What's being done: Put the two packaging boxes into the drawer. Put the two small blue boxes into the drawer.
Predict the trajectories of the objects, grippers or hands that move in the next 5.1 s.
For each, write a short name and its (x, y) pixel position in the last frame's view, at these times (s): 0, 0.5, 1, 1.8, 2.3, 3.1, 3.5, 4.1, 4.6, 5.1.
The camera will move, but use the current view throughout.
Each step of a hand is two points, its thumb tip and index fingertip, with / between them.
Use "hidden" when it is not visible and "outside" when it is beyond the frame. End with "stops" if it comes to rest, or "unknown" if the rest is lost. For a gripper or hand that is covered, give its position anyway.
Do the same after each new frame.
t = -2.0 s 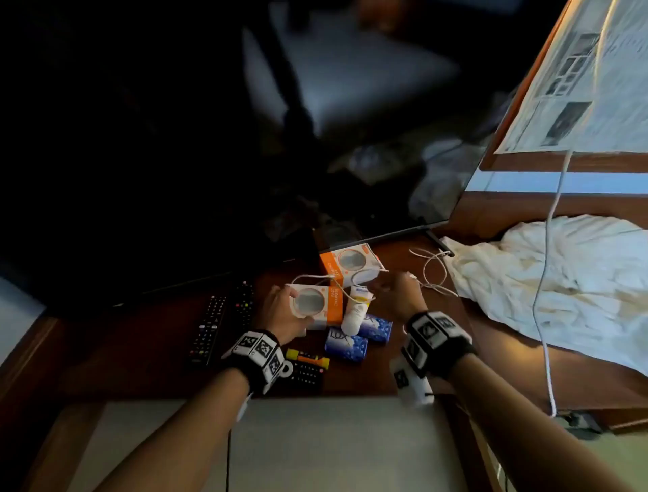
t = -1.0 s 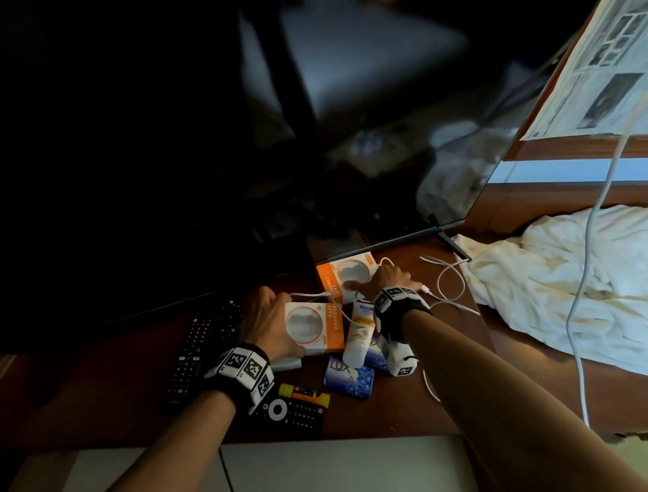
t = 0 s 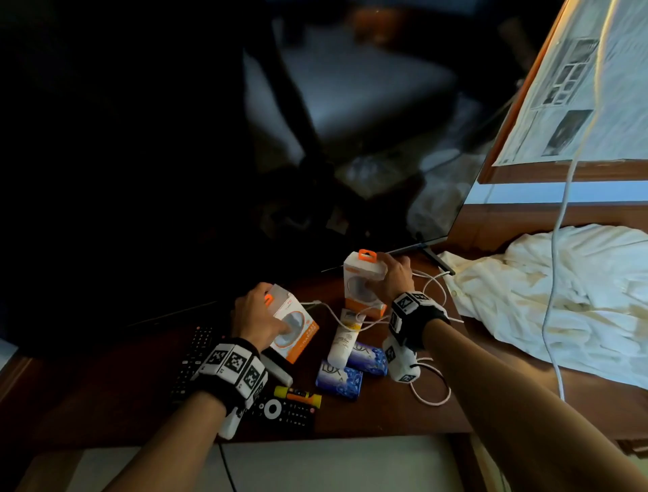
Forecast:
white and orange charger box: (290, 325) (275, 290) outside outside outside outside outside outside stops
white and orange charger box: (364, 284) (367, 235) (476, 448) outside outside outside outside outside stops
blue Lux soap box: (339, 380) (339, 380) (339, 380) (339, 380) (339, 380) (339, 380) (339, 380) (339, 380) (349, 386) outside
blue Lux soap box: (368, 359) (368, 359) (368, 359) (368, 359) (368, 359) (368, 359) (368, 359) (368, 359) (370, 360) (416, 447)
left hand: (289, 331)/(272, 290) (272, 296)/(268, 250) (350, 434)/(340, 390) outside outside outside outside/(398, 486) (336, 391)/(341, 356) (346, 388)/(345, 364) outside
right hand: (366, 281)/(376, 257) (387, 227)/(397, 229) (469, 386)/(460, 372) outside/(451, 483) outside outside outside (374, 365)/(369, 346) (376, 367)/(382, 355) (420, 455)/(420, 429)

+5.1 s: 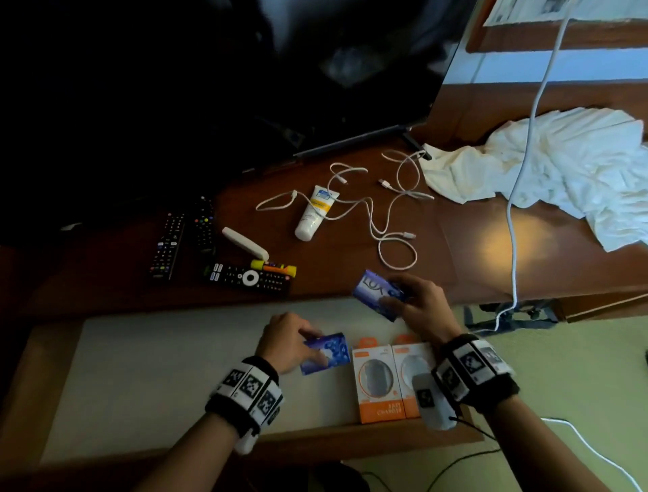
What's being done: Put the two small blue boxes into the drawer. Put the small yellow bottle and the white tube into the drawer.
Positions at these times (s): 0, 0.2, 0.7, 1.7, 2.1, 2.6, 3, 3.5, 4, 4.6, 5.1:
blue Lux soap box: (325, 353) (326, 396) (342, 410) (334, 407) stops
blue Lux soap box: (379, 294) (365, 335) (354, 353) (329, 380) stops
small yellow bottle: (273, 268) (273, 268) (273, 268) (273, 268) (273, 268) (273, 268) (273, 268) (288, 269) (281, 205) (289, 274) (306, 352)
white tube with yellow band: (316, 213) (316, 213) (316, 213) (316, 213) (316, 213) (316, 213) (316, 209) (313, 218) (325, 192) (368, 300) (349, 340)
left hand: (330, 360)/(322, 338) (331, 404)/(325, 383) (336, 411)/(331, 399) (321, 421)/(313, 408) (323, 418)/(314, 406) (287, 316)/(289, 327) (245, 232)/(244, 251) (291, 265)/(291, 258) (283, 209)/(286, 195) (290, 289)/(302, 271) (307, 360)/(301, 346)
right hand: (382, 299)/(384, 281) (370, 343)/(371, 327) (359, 359)/(359, 342) (340, 367)/(332, 357) (342, 372)/(338, 369) (320, 299)/(322, 300) (295, 235)/(298, 217) (310, 241)/(328, 220) (322, 181)/(339, 171) (360, 319)/(351, 300) (332, 346)/(352, 340)

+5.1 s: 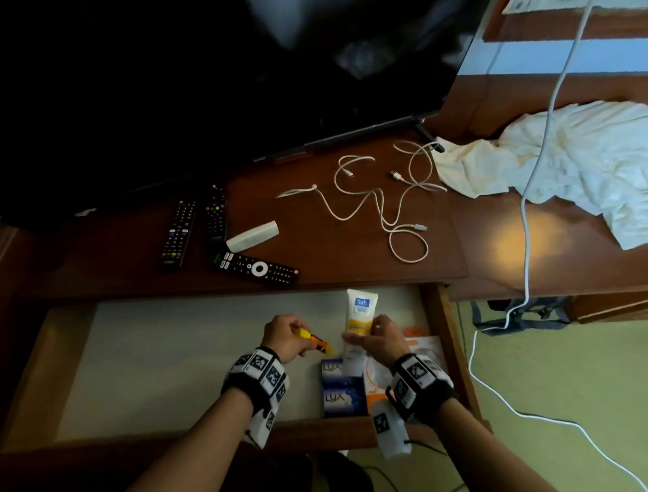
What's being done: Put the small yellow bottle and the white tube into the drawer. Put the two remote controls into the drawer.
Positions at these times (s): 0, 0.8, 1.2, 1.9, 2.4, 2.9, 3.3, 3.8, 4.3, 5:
small yellow bottle: (314, 341) (327, 336) (333, 336) (324, 333) stops
white tube with yellow band: (357, 330) (347, 323) (348, 322) (325, 319) stops
long black remote control: (179, 232) (179, 232) (179, 232) (179, 232) (175, 229) (172, 251) (228, 328) (264, 364) (274, 375) (285, 383)
black remote with white ring: (256, 268) (256, 268) (256, 268) (256, 268) (235, 266) (243, 290) (261, 369) (270, 401) (269, 413) (269, 411)
left hand: (315, 349)/(310, 335) (336, 332)/(326, 326) (342, 334)/(330, 330) (256, 273)/(257, 282) (177, 250)/(156, 249) (165, 282)/(159, 274) (199, 351)/(205, 331) (233, 371)/(241, 358) (241, 379)/(251, 367) (247, 380)/(260, 368)
right hand: (340, 336)/(360, 331) (336, 327)/(357, 314) (341, 335)/(359, 320) (309, 285)/(317, 292) (269, 276)/(279, 262) (280, 286)/(287, 281) (293, 357)/(292, 349) (298, 391)/(297, 381) (305, 394)/(304, 396) (272, 417)/(288, 411)

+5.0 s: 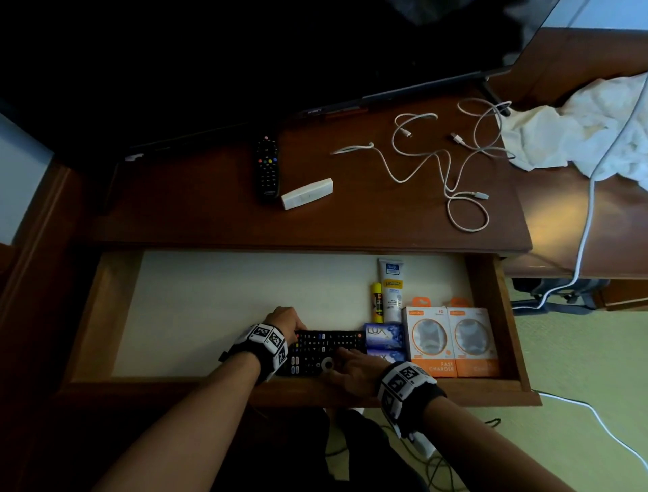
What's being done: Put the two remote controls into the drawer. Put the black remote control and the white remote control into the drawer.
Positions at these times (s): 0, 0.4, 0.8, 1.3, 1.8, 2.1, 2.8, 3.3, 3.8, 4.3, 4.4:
rounded black remote control: (267, 165) (267, 165) (267, 165) (266, 156) (288, 188) (325, 269) (332, 316) (323, 316) (323, 314) (346, 307) (346, 307)
small white remote control: (307, 194) (307, 194) (307, 194) (302, 195) (343, 203) (379, 220) (349, 286) (322, 292) (320, 295) (343, 285) (343, 285)
left hand: (293, 335)/(304, 325) (290, 335)/(307, 326) (318, 270)/(305, 281) (280, 175)/(255, 175) (291, 212)/(281, 202) (305, 296)/(309, 275) (304, 325)/(315, 306) (300, 325)/(292, 303) (306, 318)/(292, 318) (353, 233)/(341, 240) (383, 200)/(376, 201)
right hand: (324, 370)/(334, 367) (327, 369)/(334, 370) (342, 297)/(333, 306) (326, 196)/(315, 179) (346, 216)/(360, 209) (385, 233)/(394, 226) (353, 292)/(350, 278) (335, 289)/(327, 283) (336, 292)/(326, 283) (398, 227)/(394, 232) (427, 196)/(432, 199)

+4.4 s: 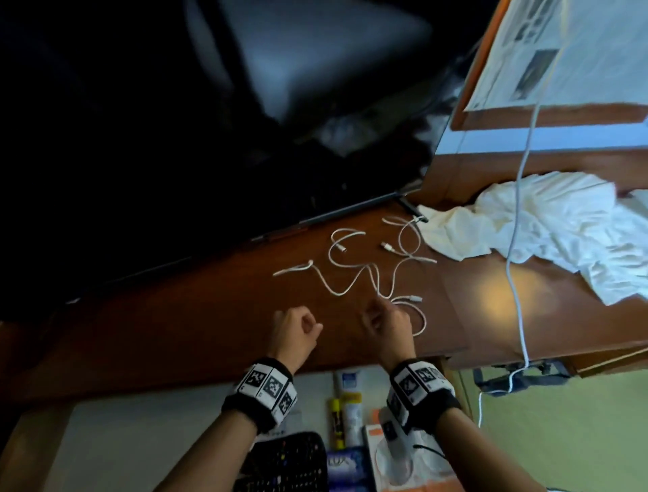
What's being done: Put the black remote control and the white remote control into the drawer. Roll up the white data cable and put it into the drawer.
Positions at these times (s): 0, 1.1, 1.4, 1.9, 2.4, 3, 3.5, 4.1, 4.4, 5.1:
white data cable: (364, 269) (357, 263) (254, 55) outside outside outside outside outside outside outside
left hand: (319, 323)/(314, 324) (374, 138)/(380, 141) (199, 14)/(201, 63) outside outside unknown
right hand: (360, 314)/(365, 316) (367, 145)/(364, 162) (436, 46)/(476, 99) outside unknown

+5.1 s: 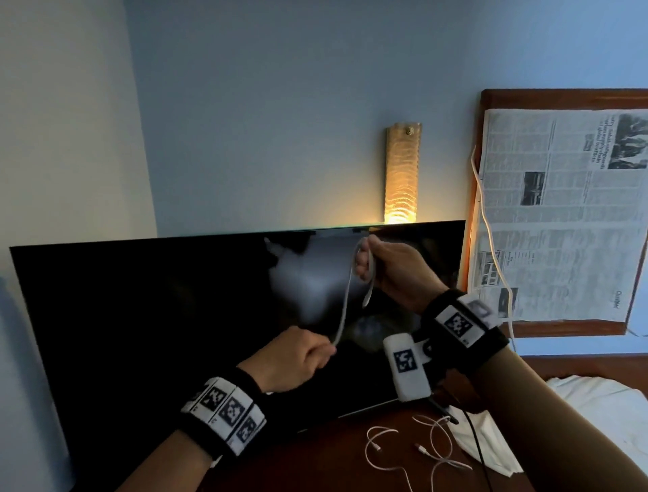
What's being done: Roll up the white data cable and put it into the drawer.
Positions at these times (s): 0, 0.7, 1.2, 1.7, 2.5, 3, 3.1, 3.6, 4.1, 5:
white data cable: (354, 276) (343, 279) (331, 273) (336, 279) (333, 269) (376, 257) (368, 263) (347, 278) (362, 269) (329, 273)
left hand: (334, 343)/(316, 363) (338, 253)/(346, 270) (318, 247)/(323, 273) (325, 254)/(328, 276) (318, 249)/(324, 273) (273, 292)/(276, 302) (286, 305)/(283, 316) (317, 238)/(318, 252) (283, 302)/(292, 310) (344, 275)/(357, 286)
right hand: (370, 234)/(363, 246) (348, 249)/(344, 270) (352, 268)/(352, 280) (339, 281)/(348, 284) (352, 267)/(340, 280) (400, 239)/(395, 252) (386, 243)/(381, 260) (361, 262)/(349, 283) (385, 246)/(380, 262) (351, 256)/(349, 274)

